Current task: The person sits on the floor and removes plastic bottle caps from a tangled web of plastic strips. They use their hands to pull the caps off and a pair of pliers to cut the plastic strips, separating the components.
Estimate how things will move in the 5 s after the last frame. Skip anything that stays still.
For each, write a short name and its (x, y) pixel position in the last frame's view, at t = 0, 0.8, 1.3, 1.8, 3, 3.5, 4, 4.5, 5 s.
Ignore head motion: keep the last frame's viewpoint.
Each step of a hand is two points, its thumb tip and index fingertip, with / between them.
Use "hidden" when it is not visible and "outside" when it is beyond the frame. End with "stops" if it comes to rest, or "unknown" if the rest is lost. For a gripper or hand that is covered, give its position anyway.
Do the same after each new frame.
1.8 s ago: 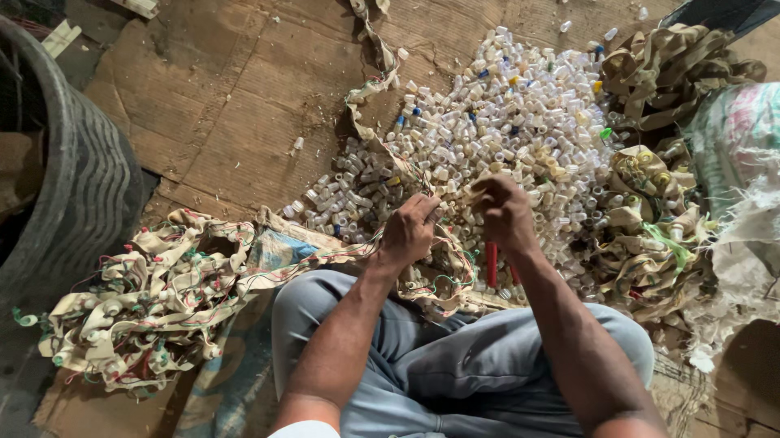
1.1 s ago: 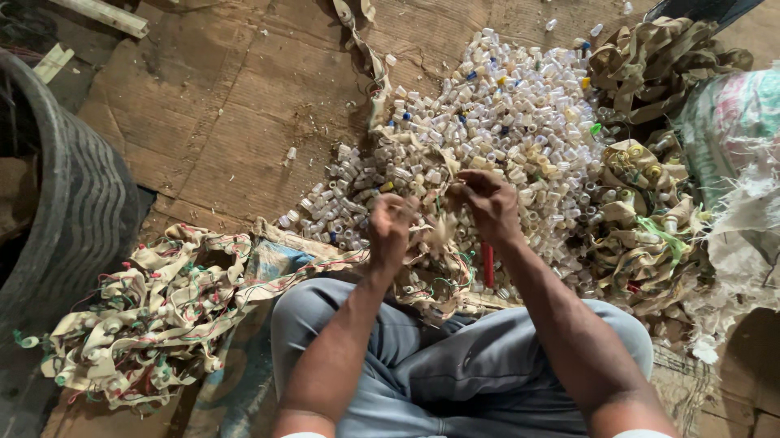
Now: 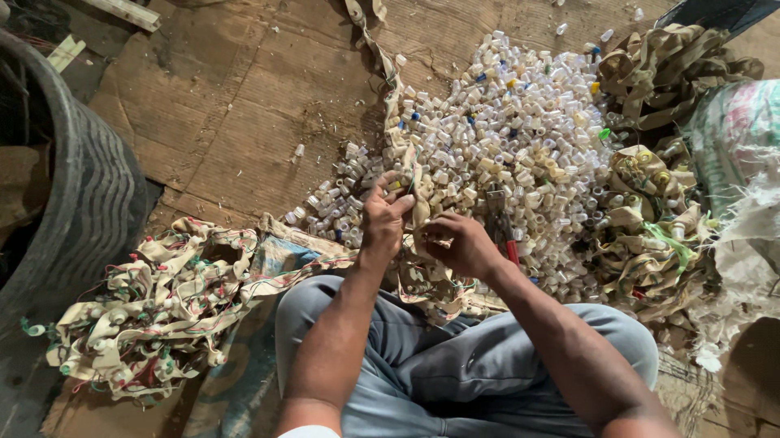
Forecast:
long beige strip with wires and plastic caps: (420, 217) (425, 221) (427, 218) (426, 220) (421, 213) (433, 226) (418, 236) (413, 231) (409, 225)
left hand: (410, 195)/(397, 170) (427, 207)/(414, 185) (430, 212)/(414, 185) (426, 210)/(412, 187) (421, 211)/(421, 195) (433, 213)/(434, 213) (422, 209)/(422, 208) (413, 194)/(401, 178) (402, 197)/(419, 190)
right hand: (426, 246)/(422, 234) (445, 215)/(446, 203) (442, 216)/(438, 209) (442, 216)/(439, 197) (422, 261)/(407, 246) (443, 209)/(438, 213) (458, 211)/(456, 201) (430, 233)/(426, 220) (445, 216)/(442, 207)

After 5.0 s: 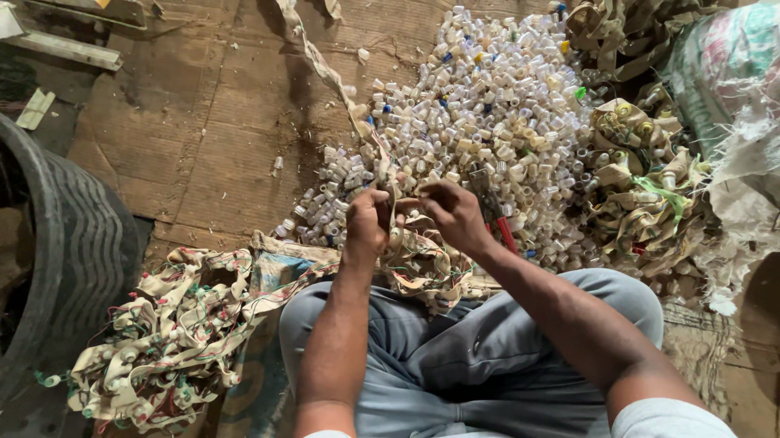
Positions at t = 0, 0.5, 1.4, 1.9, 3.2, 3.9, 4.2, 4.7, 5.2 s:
long beige strip with wires and plastic caps: (392, 217) (407, 207) (405, 206) (409, 208) (441, 213) (402, 214) (412, 209) (408, 210) (420, 214)
left hand: (380, 191)/(396, 181) (408, 189)/(409, 193) (410, 190)/(409, 201) (410, 192)/(413, 200) (443, 246)/(440, 250) (398, 193)/(404, 193) (404, 198)/(411, 199) (404, 198)/(403, 197) (415, 204)/(414, 197)
right hand: (425, 202)/(422, 193) (419, 199)/(418, 190) (429, 190)/(422, 186) (431, 193)/(424, 184) (449, 178)/(446, 180) (417, 227)/(402, 205) (424, 190)/(419, 188) (422, 200)/(416, 194) (430, 186)/(424, 189)

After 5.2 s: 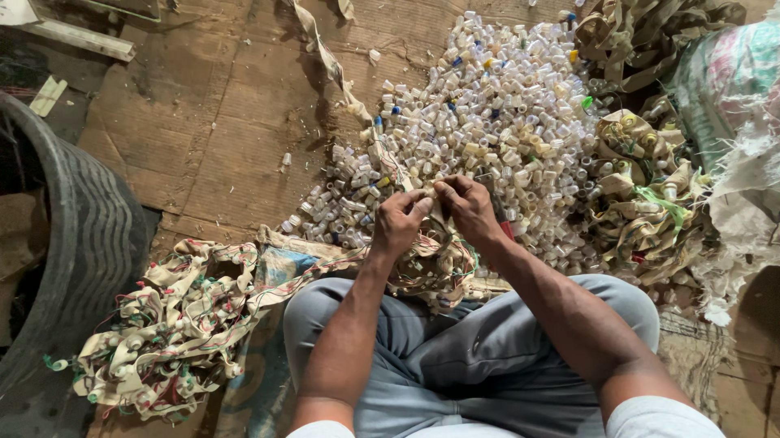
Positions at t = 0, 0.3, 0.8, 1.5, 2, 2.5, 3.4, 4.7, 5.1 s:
long beige strip with wires and plastic caps: (429, 213) (424, 212) (423, 217) (425, 215) (425, 215) (429, 214) (435, 205) (404, 212) (415, 207)
left hand: (425, 202)/(424, 195) (419, 201)/(418, 197) (417, 204)/(415, 193) (415, 209)/(418, 196) (424, 204)/(421, 199) (426, 207)/(426, 201) (440, 209)/(431, 216) (402, 191)/(394, 175) (413, 192)/(418, 181)
right hand: (441, 185)/(434, 189) (434, 198)/(428, 190) (440, 203)/(429, 191) (432, 190)/(427, 196) (429, 198)/(426, 199) (441, 183)/(443, 192) (450, 175)/(456, 196) (415, 229)/(410, 219) (428, 190)/(423, 189)

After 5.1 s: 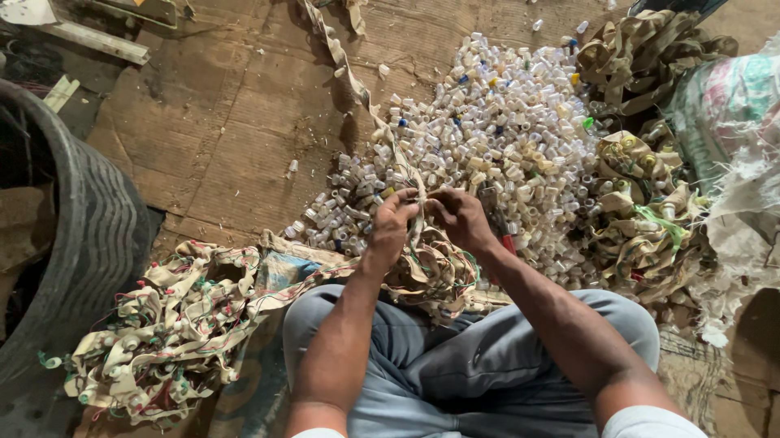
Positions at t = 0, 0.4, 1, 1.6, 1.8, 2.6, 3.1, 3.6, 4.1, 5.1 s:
long beige strip with wires and plastic caps: (418, 219) (417, 215) (393, 218) (424, 220) (415, 217) (387, 217) (401, 217) (408, 233) (398, 221) (428, 208)
left hand: (416, 204)/(421, 193) (417, 198)/(415, 193) (383, 185)/(386, 179) (416, 213)/(426, 220) (412, 201)/(417, 215) (360, 183)/(372, 185) (397, 187)/(404, 183) (362, 178)/(366, 181) (393, 185)/(396, 192) (408, 195)/(413, 196)
right hand: (431, 203)/(426, 201) (425, 216)/(428, 209) (459, 196)/(462, 176) (429, 207)/(422, 209) (423, 208)/(423, 205) (413, 274)/(409, 271) (414, 214)/(415, 209) (420, 243)/(434, 252) (450, 202)/(443, 190) (444, 197)/(435, 204)

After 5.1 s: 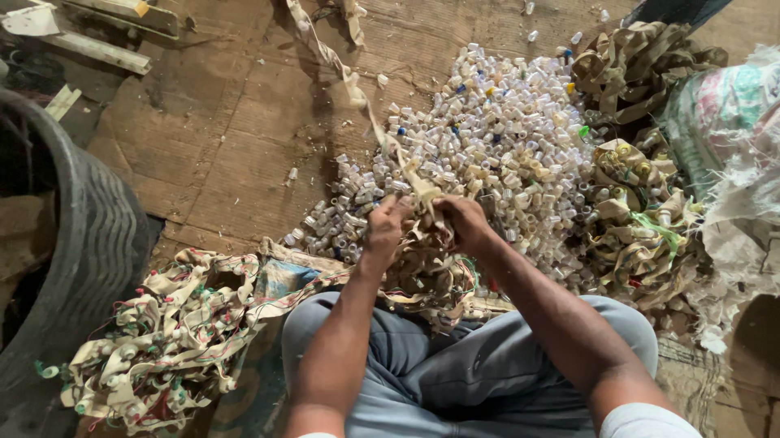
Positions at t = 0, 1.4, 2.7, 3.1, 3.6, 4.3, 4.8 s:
long beige strip with wires and plastic caps: (425, 213) (389, 222) (404, 225) (410, 234) (407, 215) (425, 219) (419, 211)
left hand: (406, 199)/(410, 200) (371, 179)/(377, 188) (395, 192)/(397, 204) (374, 186)/(377, 197) (393, 193)/(393, 198) (412, 203)/(423, 198) (417, 210)/(411, 183)
right hand: (441, 201)/(432, 208) (444, 201)/(444, 183) (411, 225)/(423, 233) (419, 251)/(435, 257) (442, 205)/(447, 194) (434, 213)/(420, 209) (426, 211)/(430, 200)

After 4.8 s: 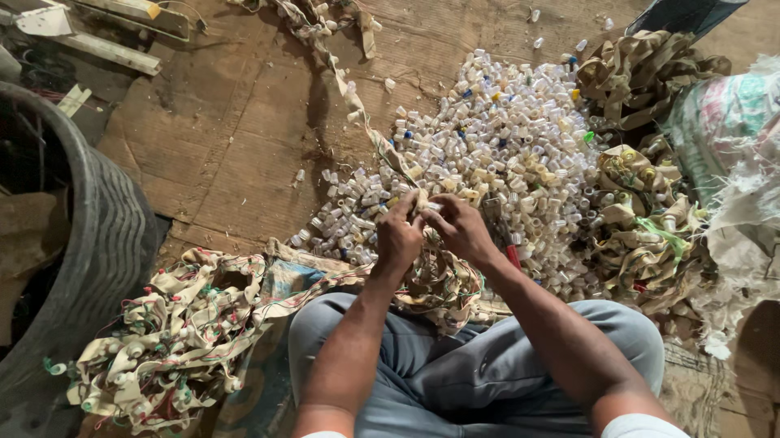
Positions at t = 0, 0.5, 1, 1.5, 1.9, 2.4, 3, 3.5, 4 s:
long beige strip with wires and plastic caps: (422, 213) (429, 221) (427, 222) (429, 221) (431, 227) (404, 221) (426, 214) (429, 216) (431, 224)
left hand: (420, 212)/(414, 185) (424, 216)/(426, 200) (419, 217)/(423, 203) (422, 215)/(425, 206) (425, 214)/(425, 205) (399, 191)/(400, 191) (423, 220)/(413, 190) (424, 217)/(419, 194) (429, 216)/(428, 198)
right hand: (429, 213)/(433, 202) (443, 197)/(440, 217) (437, 205)/(428, 199) (442, 208)/(437, 201) (463, 190)/(462, 178) (414, 237)/(415, 232) (438, 203)/(434, 206) (436, 206)/(434, 199) (460, 195)/(459, 181)

